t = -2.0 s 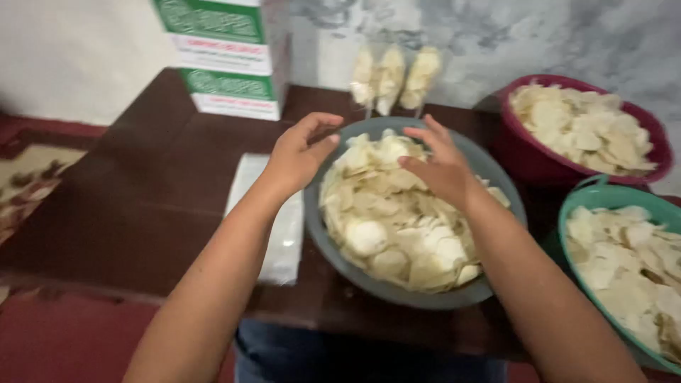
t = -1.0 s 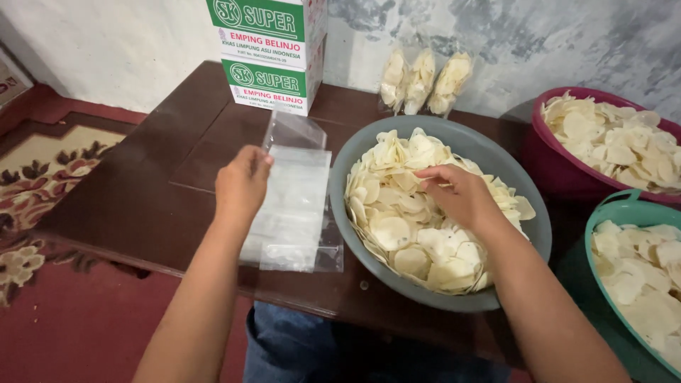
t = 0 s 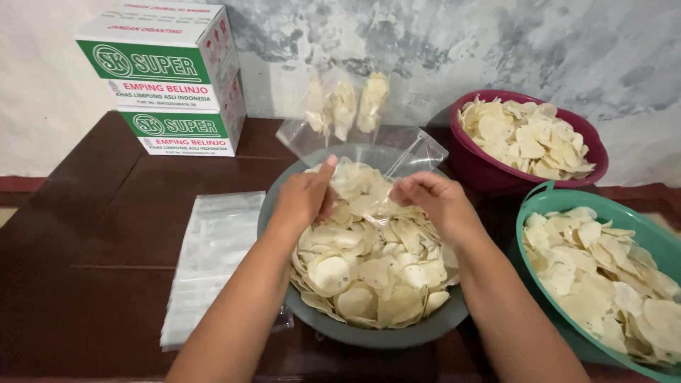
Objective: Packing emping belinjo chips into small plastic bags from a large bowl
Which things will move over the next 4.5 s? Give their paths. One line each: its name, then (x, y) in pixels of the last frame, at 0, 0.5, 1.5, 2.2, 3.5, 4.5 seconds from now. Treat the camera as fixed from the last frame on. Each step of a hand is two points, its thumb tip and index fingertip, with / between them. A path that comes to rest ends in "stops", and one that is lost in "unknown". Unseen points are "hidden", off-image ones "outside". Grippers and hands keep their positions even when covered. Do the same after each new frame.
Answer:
clear plastic bag: (364, 168) (364, 172) (375, 172) (374, 192) (380, 189) (378, 202)
left hand: (336, 162)/(334, 207) (391, 224)/(380, 174) (382, 220)/(390, 195) (372, 233)/(397, 169) (305, 169)/(302, 168) (302, 160)/(310, 164)
right hand: (405, 186)/(399, 184) (388, 205)/(389, 207) (392, 208)/(398, 162) (412, 220)/(398, 175) (424, 187)/(420, 172) (424, 176)/(415, 184)

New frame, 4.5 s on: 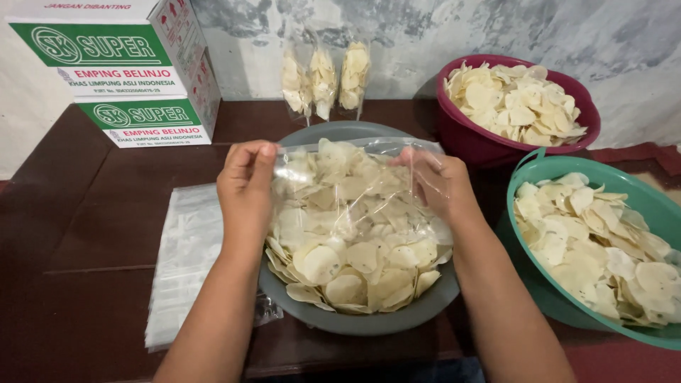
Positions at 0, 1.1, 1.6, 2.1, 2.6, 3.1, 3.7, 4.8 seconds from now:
clear plastic bag: (360, 186) (353, 183) (347, 166) (332, 158) (323, 169) (323, 165) (332, 167) (335, 164)
left hand: (271, 145)/(281, 150) (363, 218)/(381, 158) (349, 197)/(360, 143) (347, 193)/(308, 122) (342, 200)/(303, 132) (342, 205)/(303, 131) (346, 208)/(308, 132) (337, 194)/(312, 129)
right hand: (408, 155)/(399, 164) (386, 200)/(383, 183) (433, 154)/(394, 147) (368, 202)/(371, 169) (345, 319)/(314, 274) (353, 262)/(340, 225) (384, 189)/(394, 182) (366, 217)/(378, 189)

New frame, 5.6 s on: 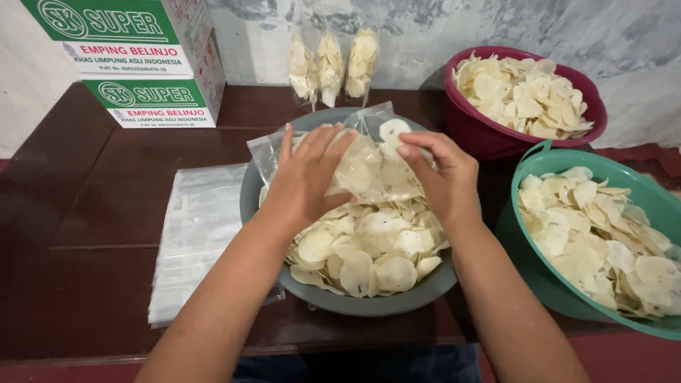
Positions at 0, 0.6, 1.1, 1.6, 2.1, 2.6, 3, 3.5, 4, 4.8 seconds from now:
clear plastic bag: (349, 157) (339, 145) (341, 152) (344, 151) (338, 147) (349, 158) (354, 160) (332, 103) (352, 147) (353, 144)
pale round emping chip: hidden hidden hidden hidden (385, 199) (401, 155) hidden hidden hidden hidden
left hand: (349, 201)/(354, 133) (359, 184)/(315, 109) (351, 187)/(326, 113) (347, 187)/(334, 119) (347, 185)/(321, 113) (348, 201)/(345, 132) (356, 210)/(357, 143) (357, 139)/(303, 65) (358, 186)/(347, 107) (353, 184)/(344, 108)
right hand: (399, 151)/(403, 139) (368, 197)/(357, 176) (410, 151)/(410, 137) (421, 151)/(418, 143) (383, 209)/(369, 189) (398, 165)/(400, 134) (407, 157)/(436, 106) (395, 210)/(386, 190) (407, 204)/(387, 192) (426, 145)/(431, 136)

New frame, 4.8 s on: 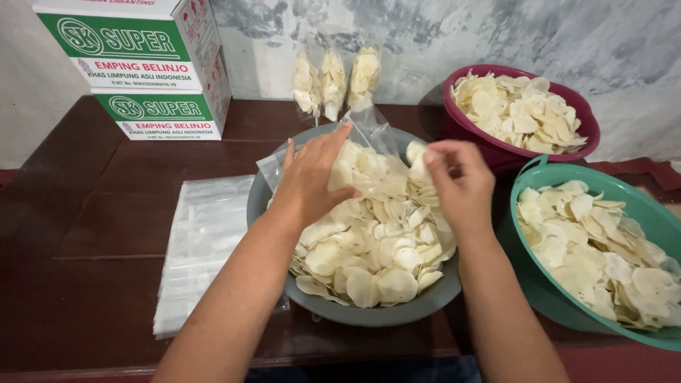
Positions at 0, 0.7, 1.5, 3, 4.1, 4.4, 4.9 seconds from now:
clear plastic bag: (356, 157) (351, 148) (356, 160) (370, 174) (365, 172) (369, 178) (363, 141)
left hand: (356, 196)/(348, 124) (366, 185)/(340, 114) (359, 202)/(352, 129) (381, 217)/(371, 140) (370, 213)/(366, 140) (331, 156)/(326, 128) (302, 134)/(312, 132)
right hand: (427, 159)/(431, 150) (418, 176)/(410, 175) (430, 151)/(443, 139) (386, 192)/(401, 145) (392, 197)/(397, 174) (408, 171)/(412, 164) (400, 177)/(398, 157)

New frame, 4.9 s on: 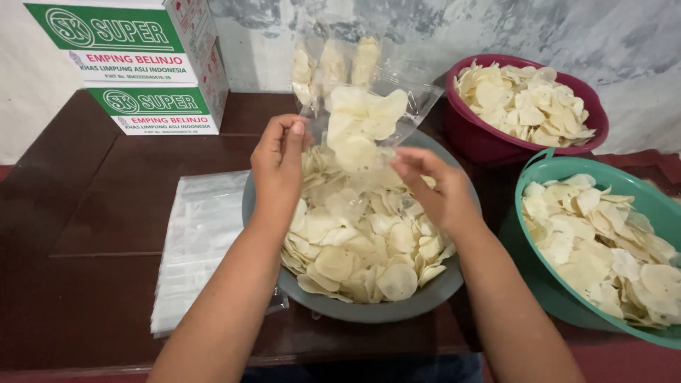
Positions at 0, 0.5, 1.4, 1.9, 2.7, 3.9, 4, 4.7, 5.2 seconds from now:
clear plastic bag: (362, 133) (377, 139) (364, 148) (390, 155) (405, 162) (394, 161) (394, 159) (383, 142) (373, 149)
left hand: (297, 126)/(308, 124) (327, 134)/(334, 130) (384, 172)/(318, 109) (383, 184)/(371, 143) (376, 193)/(373, 183) (352, 172)/(349, 161) (353, 167)/(352, 171) (382, 191)/(339, 130) (364, 185)/(311, 115)
right hand: (400, 170)/(398, 149) (426, 151)/(420, 154) (402, 180)/(390, 174) (402, 177)/(400, 156) (416, 174)/(406, 154) (418, 174)/(409, 161) (417, 170)/(407, 167) (415, 155)/(406, 162) (384, 169)/(410, 144)

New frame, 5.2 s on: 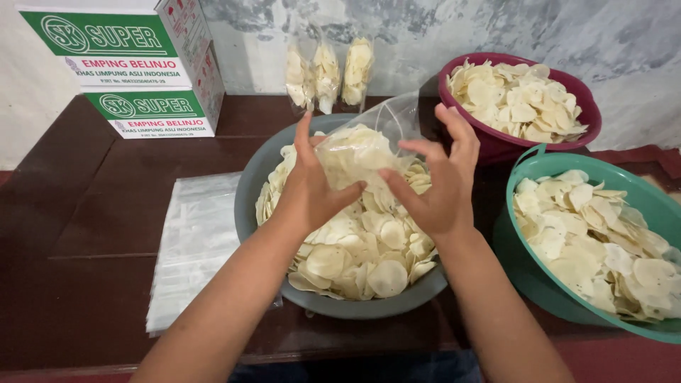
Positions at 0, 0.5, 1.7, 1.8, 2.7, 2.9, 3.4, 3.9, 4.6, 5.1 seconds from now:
clear plastic bag: (367, 149) (369, 152) (323, 136) (328, 125) (366, 141) (375, 146) (354, 147) (354, 145) (365, 151) (357, 150)
left hand: (359, 185)/(306, 116) (357, 193)/(310, 118) (356, 176)/(288, 106) (365, 183)/(294, 106) (319, 142)/(315, 116) (363, 177)/(344, 135) (358, 179)/(310, 113) (343, 182)/(311, 118) (347, 199)/(326, 133) (342, 188)/(310, 126)
right hand: (378, 169)/(403, 144) (408, 155)/(412, 154) (444, 173)/(457, 116) (425, 159)/(426, 129) (412, 155)/(404, 151) (395, 165)/(388, 162) (378, 203)/(373, 191) (399, 176)/(397, 166) (454, 143)/(439, 126) (378, 234)/(372, 219)

